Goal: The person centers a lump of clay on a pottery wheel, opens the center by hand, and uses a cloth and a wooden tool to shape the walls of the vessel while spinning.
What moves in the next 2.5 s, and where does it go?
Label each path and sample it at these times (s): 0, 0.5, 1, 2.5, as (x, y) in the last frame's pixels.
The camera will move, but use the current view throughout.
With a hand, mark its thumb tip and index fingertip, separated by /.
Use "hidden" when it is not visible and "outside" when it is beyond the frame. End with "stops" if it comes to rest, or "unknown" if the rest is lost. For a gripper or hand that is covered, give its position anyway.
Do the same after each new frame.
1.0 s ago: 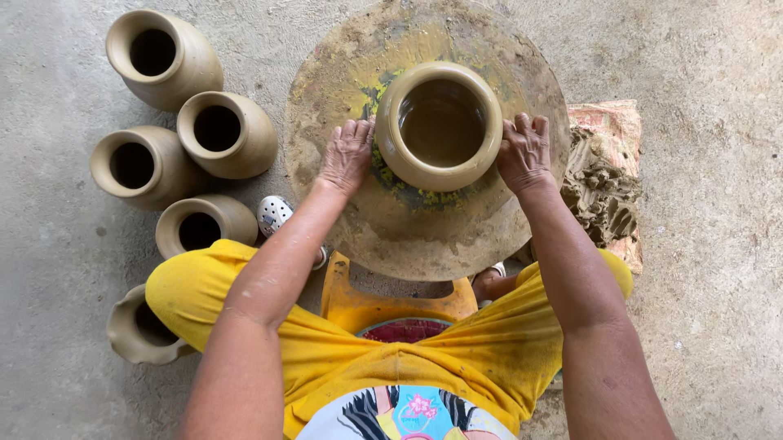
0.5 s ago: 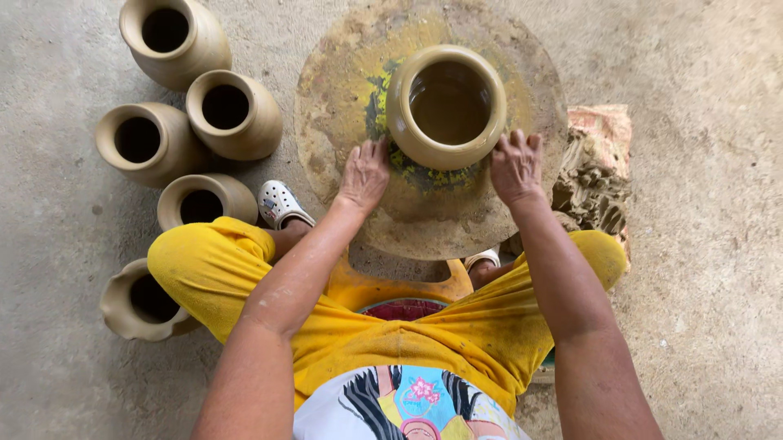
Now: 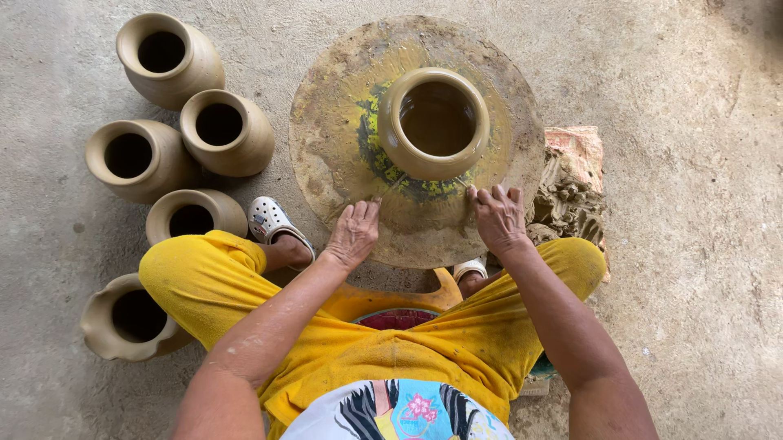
thin clay-cutting string: (425, 199) (390, 283) (398, 278) hidden
left hand: (363, 218)/(368, 203) (327, 249)/(340, 253) (349, 270)/(370, 264) (430, 175)/(367, 134)
right hand: (485, 202)/(472, 189) (476, 284)/(467, 288) (432, 283)/(412, 275) (430, 177)/(464, 132)

